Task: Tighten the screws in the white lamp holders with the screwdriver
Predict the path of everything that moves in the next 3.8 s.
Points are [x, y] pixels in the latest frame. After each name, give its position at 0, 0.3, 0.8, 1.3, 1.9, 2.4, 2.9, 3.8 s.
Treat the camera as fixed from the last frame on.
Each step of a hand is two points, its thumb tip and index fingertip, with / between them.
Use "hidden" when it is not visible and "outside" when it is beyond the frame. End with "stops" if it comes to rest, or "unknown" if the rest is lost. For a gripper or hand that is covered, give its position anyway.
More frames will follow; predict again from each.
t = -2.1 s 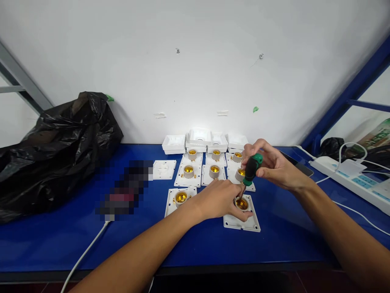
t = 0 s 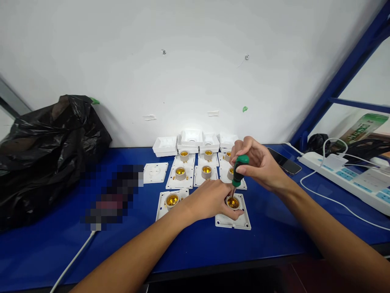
right hand: [237, 172]/[243, 157] [251, 176]/[239, 167] [249, 174]/[237, 163] [243, 174]/[234, 161] [234, 175]/[237, 157] [233, 180]/[243, 162] [229, 176]/[239, 158] [235, 161]/[240, 152]

